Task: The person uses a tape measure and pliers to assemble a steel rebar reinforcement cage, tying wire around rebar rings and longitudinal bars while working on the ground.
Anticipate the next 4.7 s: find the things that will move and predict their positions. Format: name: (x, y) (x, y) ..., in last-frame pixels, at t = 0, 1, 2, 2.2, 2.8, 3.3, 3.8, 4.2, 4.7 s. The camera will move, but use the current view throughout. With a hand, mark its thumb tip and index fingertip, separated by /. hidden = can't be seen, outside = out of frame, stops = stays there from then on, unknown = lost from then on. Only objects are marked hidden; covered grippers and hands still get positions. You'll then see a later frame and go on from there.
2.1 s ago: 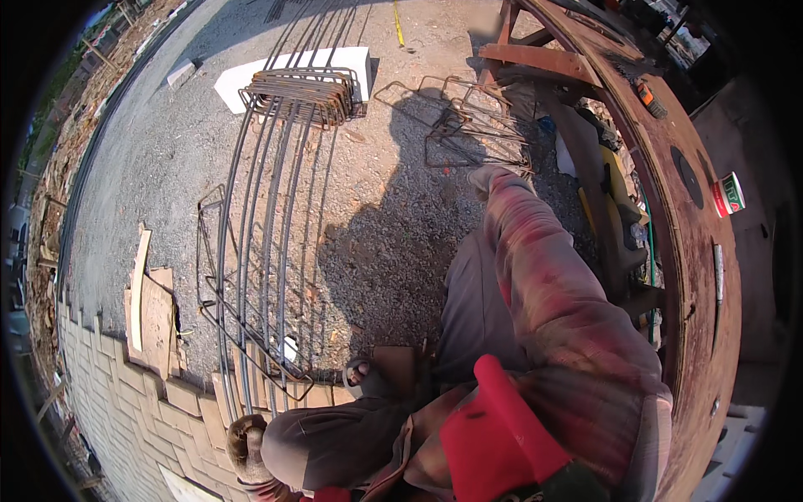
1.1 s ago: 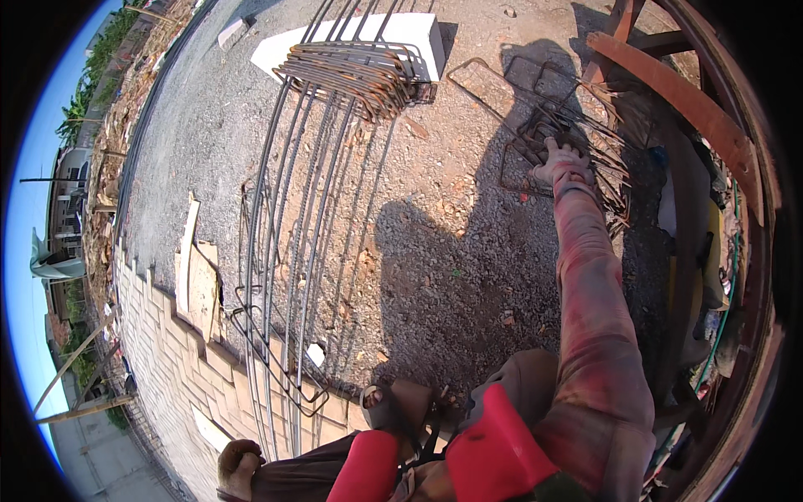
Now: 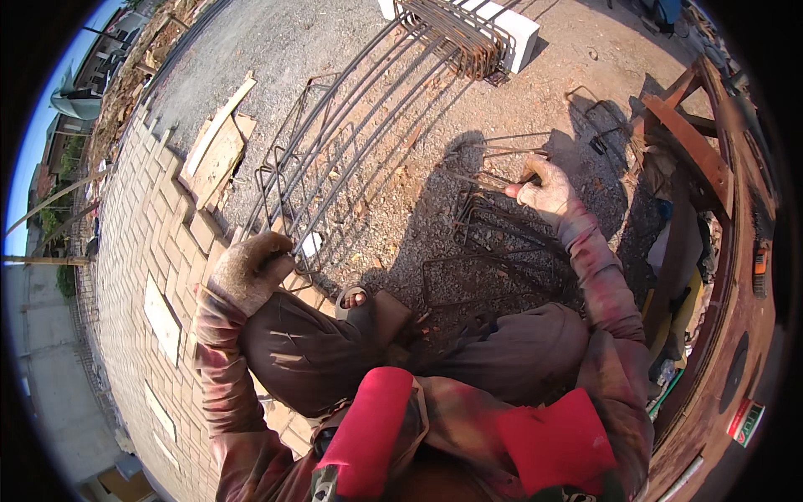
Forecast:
rectangular rebar ring: (502, 161) (261, 199) (210, 455) (222, 446) (229, 430) (230, 347) (267, 234) (277, 223) (288, 214)
rectangular rebar ring: (289, 207) (289, 207) (289, 207) (289, 207) (289, 207) (289, 207) (289, 207) (292, 199) (339, 103)
rectangular rebar ring: (274, 216) (274, 216) (274, 216) (274, 216) (274, 216) (274, 216) (274, 216) (279, 214) (295, 211)
left hand: (289, 270)/(290, 256) (254, 158)/(268, 152) (212, 444)/(214, 447) (224, 443)/(228, 446) (218, 418)/(216, 420) (224, 350)/(212, 342) (271, 249)/(256, 242) (288, 236)/(277, 231) (299, 210)/(289, 207)
right hand: (510, 197)/(516, 178) (380, 272)/(353, 268) (464, 199)/(453, 195) (475, 197)/(465, 194) (482, 199)/(474, 198) (477, 208)/(472, 202) (332, 254)/(336, 248) (314, 253)/(317, 246) (389, 119)/(398, 108)

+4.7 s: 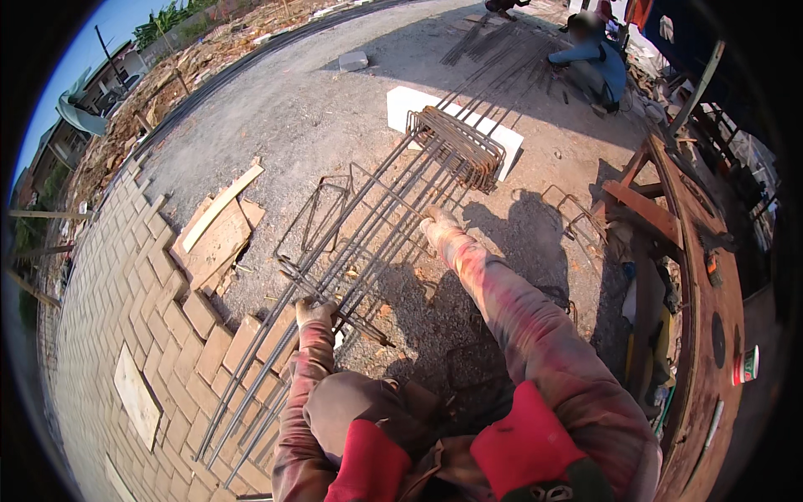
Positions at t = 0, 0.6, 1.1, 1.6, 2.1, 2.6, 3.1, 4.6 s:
rectangular rebar ring: (329, 301) (399, 222) (400, 221) (400, 221) (400, 221) (400, 221) (400, 221) hidden
rectangular rebar ring: (391, 201) (470, 176) (470, 176) (470, 176) hidden hidden hidden hidden
rectangular rebar ring: (336, 299) (404, 221) (394, 231) (394, 231) (394, 231) (394, 231) (394, 231) hidden
rectangular rebar ring: hidden hidden (532, 306) (525, 252) (449, 184) (271, 365) (319, 344) (272, 345)
left hand: (338, 299)/(323, 295) (392, 223)/(368, 215) (361, 321)/(352, 305) (373, 327)/(369, 305) (430, 282)/(429, 257) (291, 358)/(284, 353) (305, 360)/(298, 345) (273, 346)/(267, 338)
right hand: (432, 221)/(437, 212) (515, 293)/(520, 284) (522, 325)/(526, 314) (551, 251)/(552, 248) (495, 198)/(490, 196) (320, 351)/(319, 345) (328, 353)/(318, 345) (461, 259)/(457, 254)

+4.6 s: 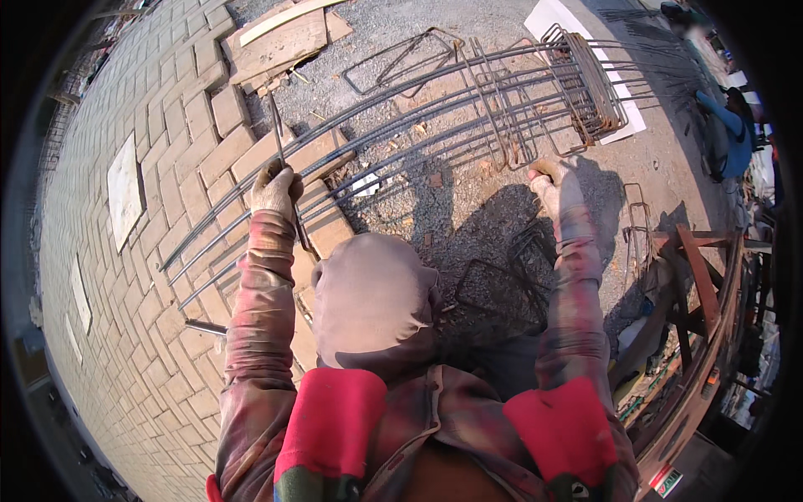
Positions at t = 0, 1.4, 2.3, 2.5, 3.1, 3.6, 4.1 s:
rectangular rebar ring: (286, 169) (433, 110) stops
rectangular rebar ring: hidden (546, 277) (450, 52) (299, 77) (162, 310) (221, 238) (424, 120)
left hand: (288, 171)/(284, 160) (446, 174)/(450, 140) (447, 141)/(447, 131) (255, 150)/(263, 150) (165, 323)/(162, 325) (221, 255)/(220, 258) (384, 143)/(372, 129)
right hand: (533, 178)/(532, 170) (515, 280)/(518, 272) (461, 43)/(442, 39) (502, 91)/(490, 82) (550, 202)/(540, 193) (541, 204)/(533, 194) (532, 207)/(532, 200)

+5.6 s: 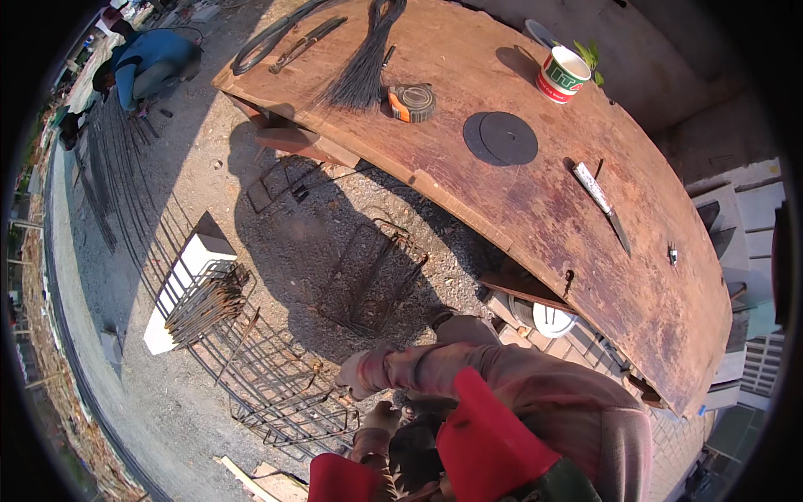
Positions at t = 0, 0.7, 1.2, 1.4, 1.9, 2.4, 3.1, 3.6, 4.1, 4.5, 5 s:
steel pincer pliers: (307, 44) (307, 44) (307, 44) (307, 44) (307, 44) (307, 44) (327, 55) (309, 60) hidden hidden hidden
left hand: (400, 410)/(392, 404) (405, 470)/(399, 464) outside outside (193, 421)/(194, 415) (253, 436)/(256, 433) (194, 420)/(201, 421) (138, 321)/(146, 327) unknown
right hand: (365, 392)/(358, 384) (532, 351)/(529, 346) (552, 330)/(551, 322) (534, 335)/(531, 324) (478, 366)/(482, 354) (365, 133)/(373, 130) (333, 68)/(333, 72) (338, 67)/(338, 74) outside unknown

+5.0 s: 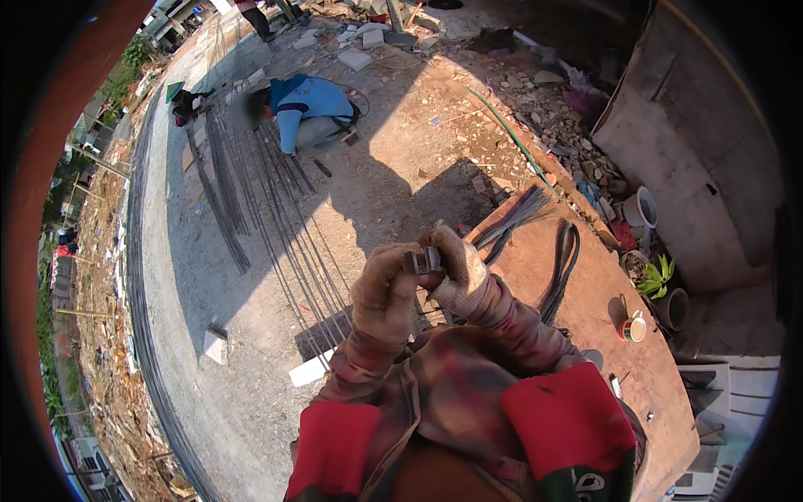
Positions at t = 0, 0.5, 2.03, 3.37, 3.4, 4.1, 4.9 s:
steel pincer pliers: (427, 264) (411, 277) hidden (393, 417) (393, 414) (390, 383) (446, 300)
looped bundle of tie wire: (508, 223) (508, 223) (508, 223) (508, 223) (508, 223) (554, 179) (463, 229)
left hand: (412, 273)/(416, 257) (400, 274)/(403, 254) (371, 427)/(369, 428) (402, 421)/(401, 422) (403, 420)/(402, 421) (398, 388)/(400, 391) (421, 262)/(442, 283)
right hand: (417, 278)/(424, 254) (413, 310)/(404, 287) (486, 282)/(486, 280) (491, 277)/(491, 266) (493, 277)/(493, 266) (560, 168)/(561, 167) (473, 229)/(469, 211)

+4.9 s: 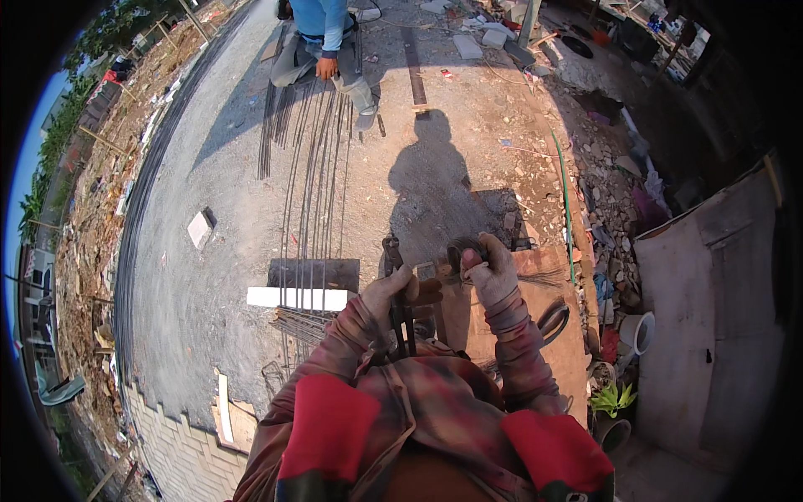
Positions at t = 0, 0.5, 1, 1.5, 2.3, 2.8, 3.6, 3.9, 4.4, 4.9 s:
steel pincer pliers: (400, 311) (365, 287) (370, 293) (395, 267) (392, 267) (394, 260) (391, 263) (389, 265) (395, 278) (405, 282)
looped bundle of tie wire: (464, 254) (387, 282) (375, 276) (378, 292) (354, 290) (360, 295) (350, 300) (349, 304) (354, 309) (389, 324)
left hand: (403, 262)/(411, 292) (353, 264)/(376, 276) (348, 262)/(373, 262) (369, 288)/(369, 263) (349, 289)/(346, 258) (355, 293)/(356, 265) (369, 312)/(353, 271) (367, 314)/(351, 276) (373, 318)/(355, 281) (383, 307)/(382, 287)
right hand: (470, 260)/(477, 241) (389, 304)/(395, 276) (390, 319)/(395, 286) (416, 311)/(410, 292) (391, 306)/(376, 282) (394, 301)/(382, 290) (389, 305)/(384, 293) (388, 307)/(385, 295) (392, 306)/(386, 299) (406, 308)/(400, 300)

